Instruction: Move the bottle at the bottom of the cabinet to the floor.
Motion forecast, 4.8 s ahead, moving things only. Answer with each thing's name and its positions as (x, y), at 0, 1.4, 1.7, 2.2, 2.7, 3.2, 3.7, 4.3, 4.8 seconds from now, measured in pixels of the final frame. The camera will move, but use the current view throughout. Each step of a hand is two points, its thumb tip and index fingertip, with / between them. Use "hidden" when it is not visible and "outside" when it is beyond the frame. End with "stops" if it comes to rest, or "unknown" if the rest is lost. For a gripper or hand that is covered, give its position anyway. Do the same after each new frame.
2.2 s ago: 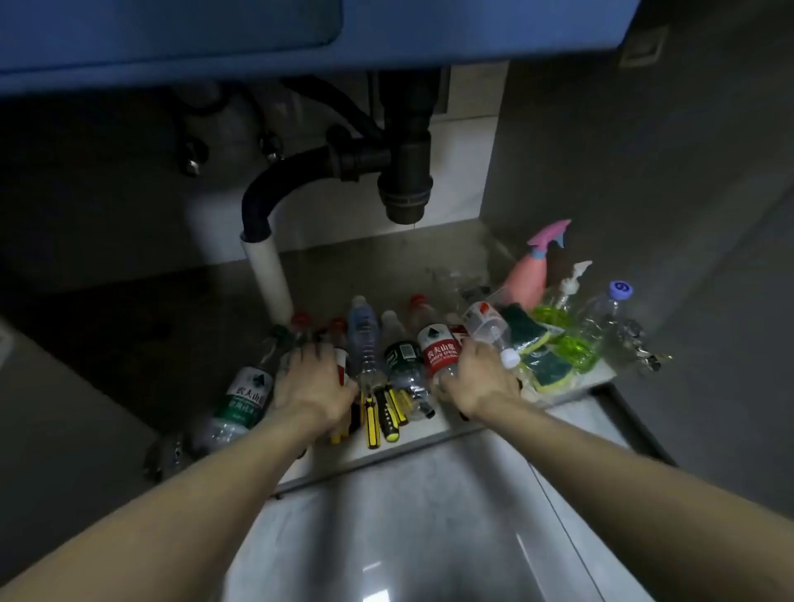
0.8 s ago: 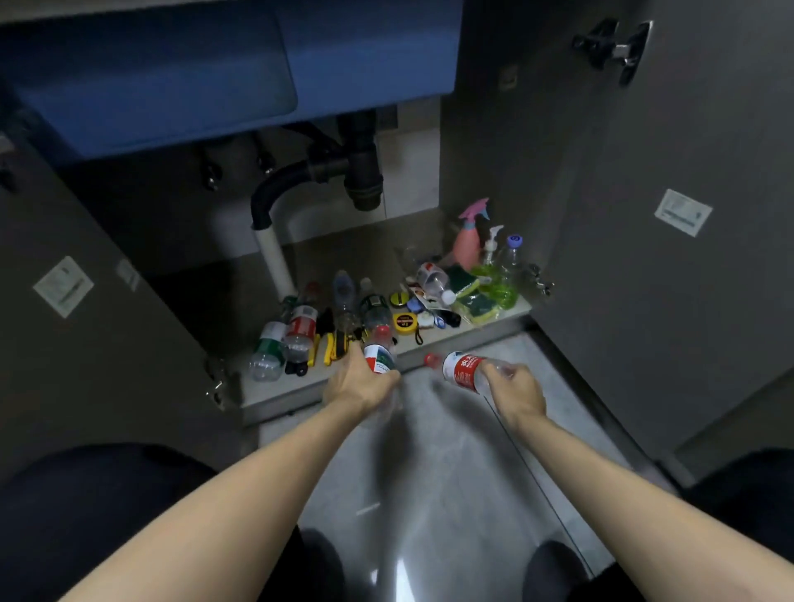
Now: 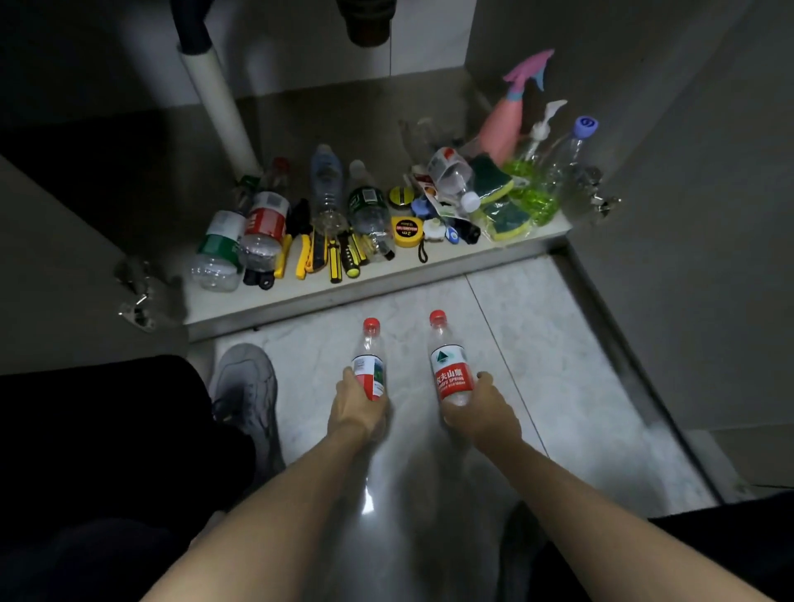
red-capped water bottle with red label: (370, 372) (364, 390) stops
red-capped water bottle with red label: (449, 367) (448, 391) stops
green-capped water bottle: (225, 236) (232, 227) (228, 236) (250, 181) (409, 323) (420, 356) (420, 361) (408, 366) (408, 366)
clear bottle with dark green label: (368, 209) (367, 206) (371, 201) (419, 219) (543, 363) (503, 366) (487, 350) (514, 360) (514, 360)
left hand: (386, 395)/(360, 378) (236, 249)/(209, 225) (239, 264)/(205, 249) (269, 207)/(232, 207) (421, 353)/(393, 342) (435, 382)/(408, 366) (422, 385)/(410, 367) (340, 322)/(343, 339) (258, 215)/(226, 203)
right hand: (438, 404)/(472, 384) (353, 236)/(390, 212) (360, 224)/(389, 212) (431, 223)/(462, 196) (573, 294)/(591, 308) (503, 306)/(526, 318) (482, 356)/(495, 350) (430, 287)/(419, 282) (318, 209)/(350, 189)

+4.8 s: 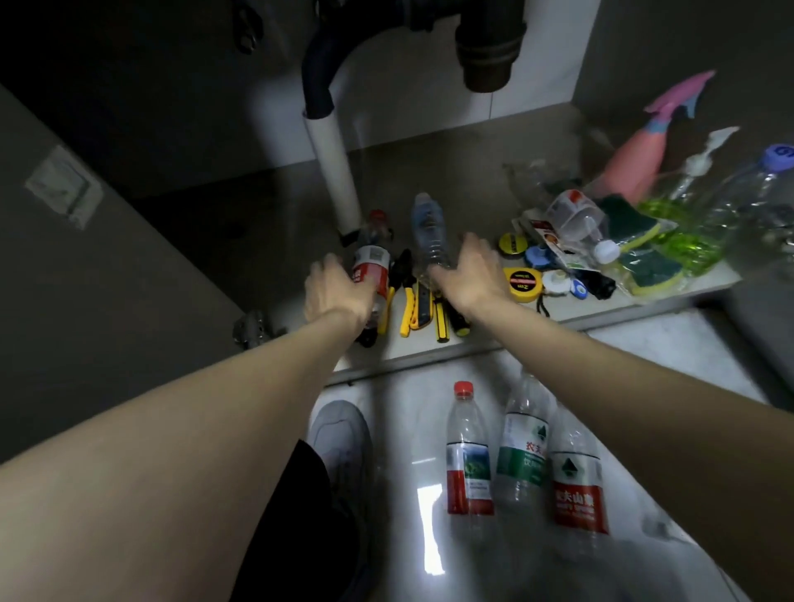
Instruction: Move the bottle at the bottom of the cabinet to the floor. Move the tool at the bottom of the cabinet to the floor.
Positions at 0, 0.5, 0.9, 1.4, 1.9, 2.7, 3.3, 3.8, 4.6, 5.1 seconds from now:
red-capped water bottle with red label: (370, 267) (371, 266) (394, 290) (436, 339) (453, 440) (449, 465) (422, 475) stops
clear bottle with blue label: (431, 238) (450, 238) (520, 269) (519, 295) (610, 356) (621, 436) stops
clear bottle with white and orange label: (568, 212) (568, 212) (568, 212) (568, 212) (568, 212) (568, 212) (573, 205) (579, 203) (705, 352) outside
white and red card package: (557, 245) (557, 245) (557, 245) (557, 245) (557, 245) (557, 245) (557, 245) (557, 245) (570, 255) (550, 568)
left hand: (369, 272)/(336, 260) (386, 295)/(354, 286) (414, 329)/(380, 314) (461, 383)/(426, 356) (482, 498)/(445, 478) (464, 501)/(457, 488) (495, 308)/(500, 305) (541, 263)/(536, 259) (564, 277)/(561, 281) (526, 563)/(532, 569)
right hand: (430, 265)/(463, 241) (437, 260)/(461, 264) (519, 292)/(542, 283) (529, 316)/(568, 307) (653, 444)/(667, 395) (649, 414)/(649, 420) (597, 224)/(617, 213) (623, 223)/(637, 215) outside (741, 570)/(746, 595)

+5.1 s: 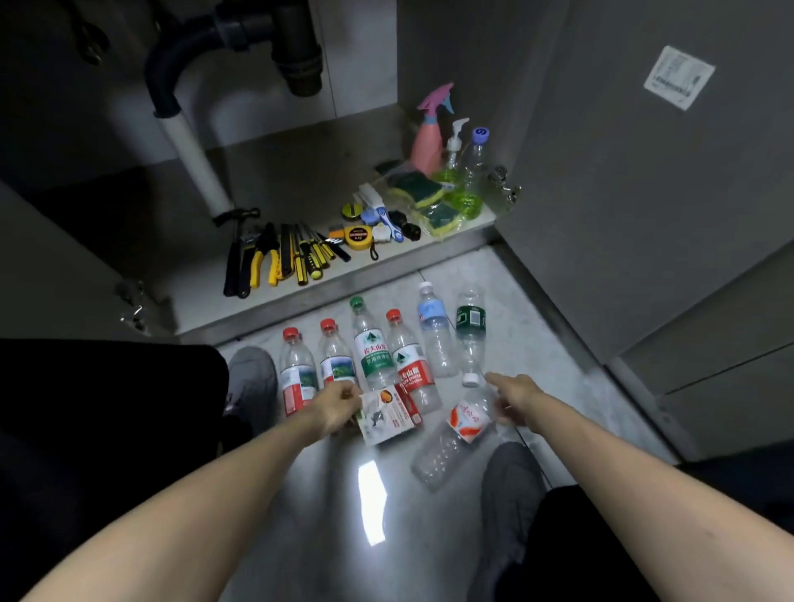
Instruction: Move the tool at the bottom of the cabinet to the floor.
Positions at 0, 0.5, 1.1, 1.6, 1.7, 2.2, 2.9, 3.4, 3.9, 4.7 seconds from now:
white and red card package: (387, 413) (377, 435) stops
black-handled claw hammer: (234, 251) (234, 251) (234, 251) (236, 248) (235, 249) (222, 241) (217, 254) (333, 418) (318, 442) (321, 493)
yellow-handled pliers: (266, 257) (266, 257) (266, 257) (266, 257) (266, 257) (264, 254) (309, 210) (455, 340) (426, 445) (408, 525)
left hand: (360, 401)/(363, 403) (340, 388)/(348, 394) (235, 277)/(233, 280) (240, 271)/(228, 273) (241, 269)/(229, 273) (218, 248)/(214, 260) (218, 268)/(222, 284) (337, 463)/(333, 477) (319, 483)/(321, 498) (340, 542)/(325, 542)
right hand: (483, 375)/(495, 394) (459, 358)/(456, 366) (304, 249)/(310, 259) (248, 252)/(279, 243) (248, 255)/(282, 238) (251, 262)/(282, 238) (305, 208)/(291, 211) (426, 343)/(435, 358) (409, 441)/(420, 447) (383, 517)/(398, 514)

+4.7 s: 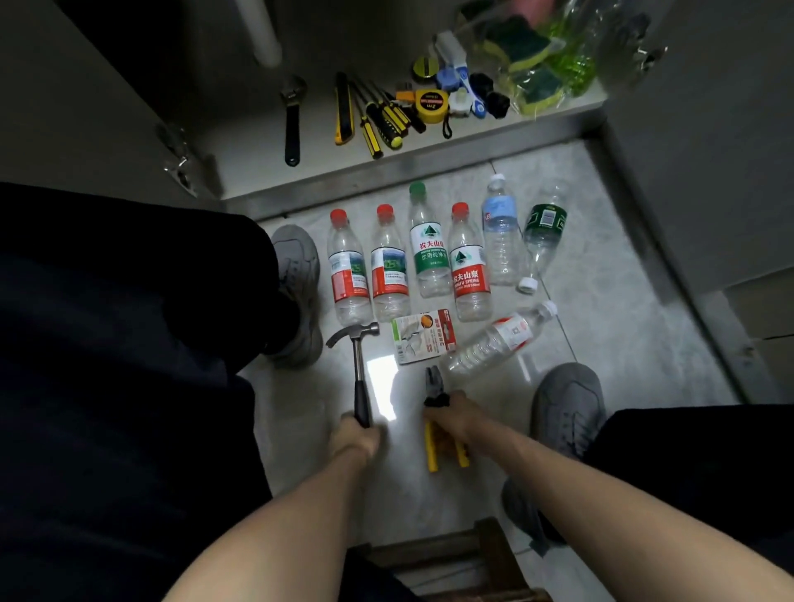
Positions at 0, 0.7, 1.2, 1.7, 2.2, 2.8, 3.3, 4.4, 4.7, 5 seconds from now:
yellow-handled pliers: (442, 420) (427, 400) (435, 399) stops
black-handled adjustable wrench: (292, 122) (292, 122) (292, 122) (291, 106) (291, 110) (376, 126) (503, 370) (518, 379) stops
yellow and black utility knife: (342, 109) (342, 109) (342, 109) (342, 109) (335, 82) (499, 203) (609, 353) (587, 279) (580, 297) (580, 297)
left hand: (380, 425)/(364, 422) (358, 383)/(348, 384) (349, 230)/(348, 233) (302, 126)/(282, 122) (298, 126)/(284, 130) (378, 149)/(373, 170) (494, 386)/(478, 384) (489, 348)/(506, 357) (424, 248)/(433, 253) (376, 169)/(376, 173)
right hand: (423, 411)/(436, 410) (434, 410)/(423, 384) (406, 270)/(401, 276) (344, 107)/(356, 113) (325, 91)/(348, 74) (482, 213)/(501, 216) (602, 367)/(609, 371) (586, 271)/(589, 259) (522, 202)/(506, 196) (447, 152)/(442, 156)

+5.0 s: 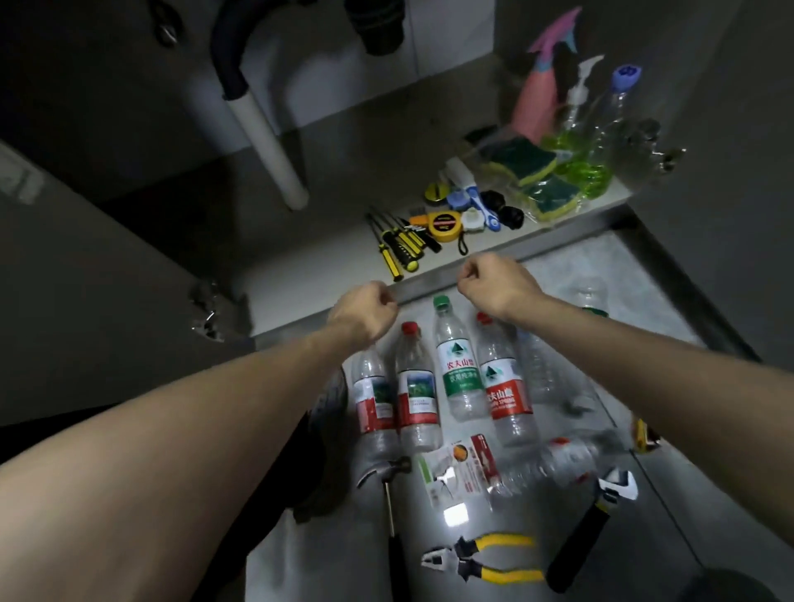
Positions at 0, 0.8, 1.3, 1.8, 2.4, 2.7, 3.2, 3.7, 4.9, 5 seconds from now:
yellow and black striped screwdriver: (385, 251) (374, 257) (323, 271) (406, 345) outside outside (485, 462) (483, 408) (493, 422) (493, 422)
screwdriver with thick black and yellow grip: (398, 247) (392, 243) (384, 233) (494, 324) outside (645, 589) (657, 458) (617, 378) (622, 386) (622, 386)
yellow and black striped screwdriver: (408, 242) (408, 242) (408, 242) (408, 242) (408, 242) (408, 242) (408, 242) (408, 242) (395, 236) (390, 239)
left hand: (392, 302)/(393, 304) (380, 257)/(369, 265) (326, 273)/(317, 275) (408, 350)/(410, 371) outside outside (495, 469)/(493, 480) (492, 423)/(488, 419) (406, 237)/(392, 248) (398, 242)/(384, 251)
right hand: (463, 278)/(459, 281) (400, 228)/(399, 226) (386, 249)/(404, 252) (489, 329)/(509, 347) outside (634, 583)/(650, 597) (641, 449)/(658, 459) (607, 382)/(625, 385) (448, 224)/(438, 221) (437, 221)/(432, 224)

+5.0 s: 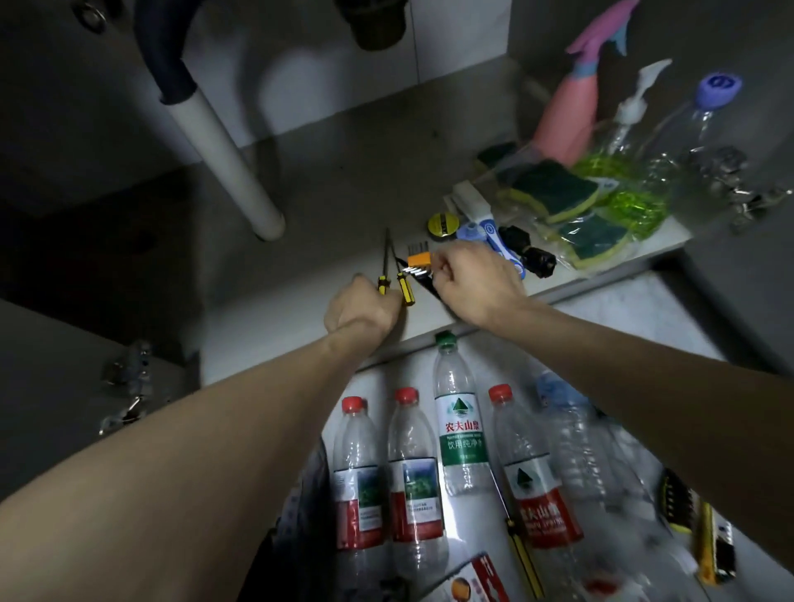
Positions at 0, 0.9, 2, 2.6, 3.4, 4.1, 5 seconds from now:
yellow and black striped screwdriver: (383, 281) (312, 322) (467, 548) (500, 569) stops
yellow and black striped screwdriver: (403, 282) (391, 295) (621, 471) (633, 489) stops
black tweezers: (423, 279) (423, 279) (423, 279) (423, 279) (402, 279) (348, 315) (390, 385)
hex key set in orange holder: (419, 259) (419, 259) (419, 259) (419, 259) (419, 259) hidden (451, 318)
left hand: (393, 290)/(376, 298) (313, 332)/(305, 335) (468, 568)/(472, 558) (472, 436)/(461, 429) (410, 290)/(392, 290) (348, 333)/(337, 332) (393, 396)/(389, 396)
right hand: (444, 268)/(437, 270) (399, 288)/(399, 290) (627, 459)/(635, 465) (624, 371)/(612, 380) (457, 254)/(449, 243) (412, 277)/(398, 250) (443, 315)/(440, 301)

